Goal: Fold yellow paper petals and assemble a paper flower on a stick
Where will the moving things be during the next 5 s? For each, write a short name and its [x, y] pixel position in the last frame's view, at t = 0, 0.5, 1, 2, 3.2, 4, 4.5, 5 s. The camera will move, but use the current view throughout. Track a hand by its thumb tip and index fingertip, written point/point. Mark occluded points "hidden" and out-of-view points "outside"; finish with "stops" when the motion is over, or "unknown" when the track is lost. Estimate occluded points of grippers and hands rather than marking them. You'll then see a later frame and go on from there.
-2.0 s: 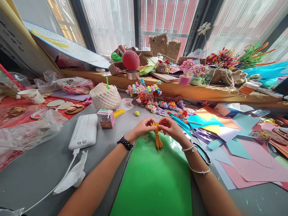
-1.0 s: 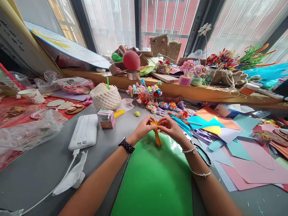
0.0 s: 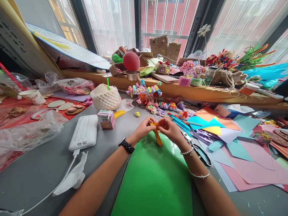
folded yellow paper petal bundle: [157, 133] [157, 127] [156, 128] [156, 129] [157, 125] stops
left hand: [157, 127]/[155, 124] [160, 125]/[158, 122] [161, 125]/[157, 123] [161, 126]/[157, 124] [161, 128]/[162, 127] stops
right hand: [157, 128]/[158, 125] [161, 122]/[163, 122] [161, 122]/[160, 122] stops

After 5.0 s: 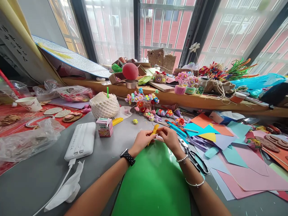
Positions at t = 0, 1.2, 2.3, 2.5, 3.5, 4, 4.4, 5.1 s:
left hand: [157, 135]/[158, 136] [158, 135]/[159, 136] [158, 132]/[157, 132] [158, 133]/[158, 132] [157, 131]/[156, 127] [157, 131]/[156, 127] [157, 132]/[155, 128] [156, 130]/[155, 125]
right hand: [160, 131]/[157, 131] [158, 131]/[158, 131] [159, 129]/[157, 129] [160, 129]/[158, 128] [160, 128]/[158, 128] [159, 129]/[159, 131] [160, 129]/[160, 132] [161, 127]/[161, 124]

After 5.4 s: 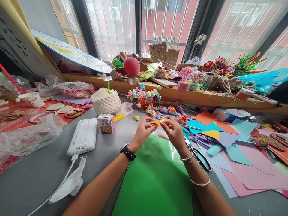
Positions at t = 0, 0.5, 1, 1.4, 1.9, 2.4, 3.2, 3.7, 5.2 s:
folded yellow paper petal bundle: [157, 123] [161, 121] [161, 121] [162, 121] [162, 121] [163, 121] [163, 122] [164, 123] [158, 124]
left hand: [158, 126]/[153, 122] [159, 127]/[156, 125] [159, 126]/[155, 124] [159, 127]/[155, 125] [160, 127]/[155, 126] [160, 127]/[156, 126] [161, 128]/[157, 127] [162, 130]/[158, 129] [160, 130]/[160, 127]
right hand: [162, 124]/[160, 126] [163, 123]/[161, 126] [162, 125]/[161, 125] [162, 124]/[161, 125] [163, 123]/[163, 124] [165, 123]/[164, 125] [165, 123]/[164, 124] [167, 125]/[166, 126] [161, 128]/[161, 129]

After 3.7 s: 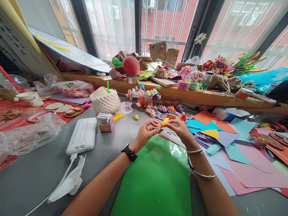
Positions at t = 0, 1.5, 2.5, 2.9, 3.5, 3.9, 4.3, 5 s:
folded yellow paper petal bundle: [163, 122] [158, 124] [160, 124] [159, 124] [158, 121] [158, 120] [157, 122] [156, 122]
left hand: [161, 129]/[157, 129] [160, 130]/[159, 127] [159, 132]/[159, 131] [159, 125]/[159, 131] [156, 126]/[156, 120] [153, 123]/[151, 118] [153, 125]/[153, 120] [153, 124]/[152, 121]
right hand: [166, 124]/[166, 125] [161, 128]/[161, 128] [161, 126]/[162, 128] [165, 122]/[164, 122] [167, 121]/[168, 120] [167, 121]/[168, 122] [163, 126]/[161, 122] [161, 128]/[159, 124]

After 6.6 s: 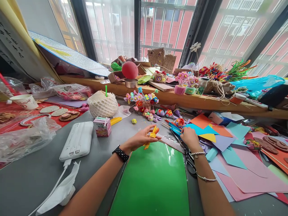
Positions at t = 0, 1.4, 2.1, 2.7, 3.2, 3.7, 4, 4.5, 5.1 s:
folded yellow paper petal bundle: [152, 136] [159, 133] [155, 131] [155, 130] [155, 131] [154, 132] [154, 131] [155, 131] [153, 130]
thin wooden stick: [173, 130] [162, 117] [155, 121] [150, 125] [147, 126] [146, 128] [146, 128] [148, 128] [146, 126]
left hand: [158, 140]/[158, 125] [158, 137]/[158, 129] [158, 133]/[157, 131] [158, 133]/[159, 132] [156, 130]/[158, 132] [155, 130]/[156, 133] [155, 130]/[157, 133] [158, 132]/[159, 133] [155, 130]/[156, 132]
right hand: [184, 133]/[182, 134] [157, 131]/[162, 133] unknown

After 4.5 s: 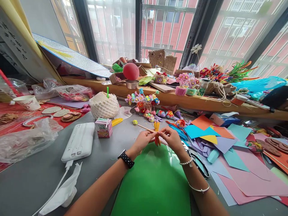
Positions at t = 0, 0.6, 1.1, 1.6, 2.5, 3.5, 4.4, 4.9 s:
thin wooden stick: [149, 130] [148, 128] [150, 127] [151, 128] [162, 123] [150, 127] [148, 128] [150, 130]
right hand: [158, 131]/[159, 135] [157, 131]/[157, 133] [159, 129]/[159, 142] [158, 131]/[161, 140] [159, 131]/[165, 137] [160, 131]/[156, 129] [158, 133]/[155, 131] [158, 132]/[161, 140]

